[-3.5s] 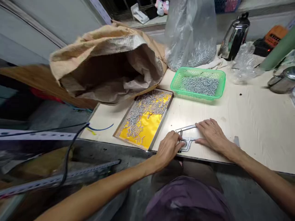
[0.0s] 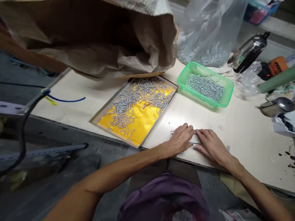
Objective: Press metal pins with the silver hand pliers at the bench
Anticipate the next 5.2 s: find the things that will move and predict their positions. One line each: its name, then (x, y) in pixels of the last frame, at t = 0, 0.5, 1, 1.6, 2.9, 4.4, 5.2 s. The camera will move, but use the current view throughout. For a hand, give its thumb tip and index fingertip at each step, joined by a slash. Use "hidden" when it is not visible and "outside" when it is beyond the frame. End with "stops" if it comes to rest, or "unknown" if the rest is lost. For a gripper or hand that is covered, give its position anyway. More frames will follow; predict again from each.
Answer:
silver hand pliers: (194, 139) (178, 128) (177, 129) (181, 131) (179, 130) (178, 131) (178, 135)
left hand: (191, 143)/(194, 134) (191, 142)/(194, 132) (192, 156)/(192, 142) (170, 135)/(170, 132) (143, 105)/(143, 107) (172, 133)/(169, 134) (171, 141)/(168, 141)
right hand: (195, 141)/(193, 131) (196, 140)/(196, 125) (198, 119)/(197, 117) (190, 137)/(187, 136) (189, 136)/(186, 134) (192, 139)/(189, 138) (189, 143)/(189, 134)

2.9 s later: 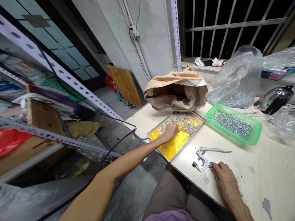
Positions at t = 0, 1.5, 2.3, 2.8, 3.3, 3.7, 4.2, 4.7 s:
silver hand pliers: (204, 159) (203, 160) (202, 164) (201, 165) (202, 166) (213, 168) (215, 167) (200, 161)
small metal pin: hidden (196, 160) (195, 163) (194, 165) (194, 166) hidden hidden hidden
left hand: (178, 131)/(177, 132) (197, 160)/(194, 160) (195, 168)/(193, 167) (194, 168)/(192, 168) (195, 166)/(190, 169) (209, 177)/(217, 160) (214, 170)/(211, 166) (224, 197)/(225, 182)
right hand: (213, 168)/(210, 166) (216, 172)/(213, 171) (213, 177)/(213, 166) (213, 177)/(214, 154) (215, 175)/(215, 165) (216, 181)/(216, 163) (220, 171)/(219, 174) (222, 153)/(222, 154)

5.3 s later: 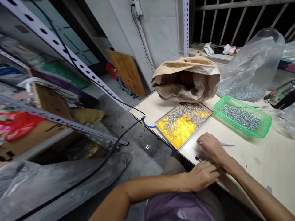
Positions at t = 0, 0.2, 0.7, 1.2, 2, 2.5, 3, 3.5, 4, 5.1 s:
silver hand pliers: (203, 155) (208, 154) (209, 154) (207, 154) (208, 155) (204, 157) (205, 157) (205, 157) (219, 163) (204, 154)
small metal pin: hidden hidden hidden (200, 152) (201, 154) (198, 157) (198, 157) (198, 156) hidden hidden
left hand: (217, 178)/(216, 174) (183, 139)/(183, 141) (175, 135)/(174, 139) (199, 151)/(199, 152) (200, 157)/(196, 157) (199, 160)/(194, 160) (198, 160)/(194, 161) (198, 158)/(194, 158) (214, 167)/(220, 154) (224, 187)/(224, 171)
right hand: (200, 141)/(199, 144) (249, 115)/(247, 112) (219, 162)/(215, 160) (220, 164)/(218, 168) (224, 169)/(218, 169) (213, 168)/(216, 146) (212, 168)/(215, 145) (214, 167)/(216, 153) (221, 171)/(223, 156) (202, 152)/(199, 152)

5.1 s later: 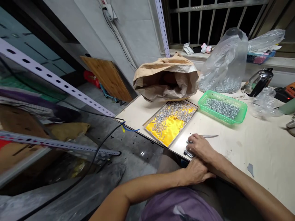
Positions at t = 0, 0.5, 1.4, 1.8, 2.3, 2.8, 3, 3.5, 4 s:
silver hand pliers: (194, 147) (194, 141) (194, 148) (194, 147) (194, 149) (194, 150) (194, 149) (199, 149) (206, 152)
left hand: (214, 173)/(213, 158) (191, 142)/(193, 138) (168, 124)/(169, 125) (189, 148)/(185, 150) (187, 153)/(184, 154) (188, 153)/(183, 153) (189, 153)/(183, 154) (197, 156)/(197, 148) (204, 156)/(205, 149)
right hand: (191, 145)/(189, 146) (182, 143)/(181, 146) (203, 155)/(200, 153) (205, 155)/(202, 156) (206, 156)/(203, 158) (203, 159)/(205, 137) (204, 158)/(205, 137) (206, 156)/(206, 148) (210, 156)/(209, 152)

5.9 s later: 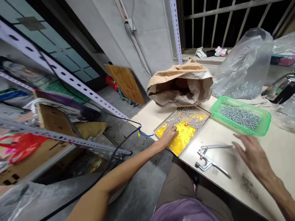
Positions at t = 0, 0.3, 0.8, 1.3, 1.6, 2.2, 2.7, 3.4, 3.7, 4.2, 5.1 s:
silver hand pliers: (207, 159) (209, 160) (210, 160) (208, 162) (208, 162) (211, 161) (223, 166) (208, 158) (206, 158) (207, 159) (210, 160)
left hand: (176, 134)/(176, 136) (183, 139)/(183, 141) (203, 161)/(196, 163) (202, 167)/(195, 167) (202, 166)/(195, 167) (206, 165)/(205, 159) (218, 170)/(221, 160) (230, 189)/(232, 173) (231, 191)/(232, 174) unknown
right hand: (235, 143)/(232, 134) (223, 167)/(218, 165) (224, 169)/(218, 171) (217, 173)/(219, 152) (217, 174)/(218, 147) (219, 170)/(221, 160) (227, 172)/(226, 164) (231, 151)/(230, 151) (205, 156)/(204, 156) (222, 146)/(218, 144) (222, 169)/(218, 166)

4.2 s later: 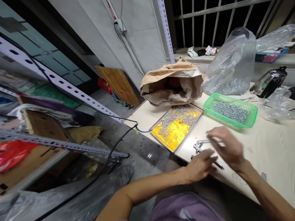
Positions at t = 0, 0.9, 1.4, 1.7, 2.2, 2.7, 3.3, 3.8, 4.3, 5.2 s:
silver hand pliers: (200, 152) (202, 153) (201, 153) (202, 153) (201, 156) (201, 156) (200, 156) (214, 160) (215, 151) (201, 149)
right hand: (209, 137)/(205, 136) (214, 161)/(210, 158) (212, 160)/(210, 158) (212, 161)/(210, 158) (210, 165)/(211, 142) (211, 164)/(213, 147) (211, 163)/(211, 149) (215, 169)/(216, 150) (219, 151)/(218, 154) unknown

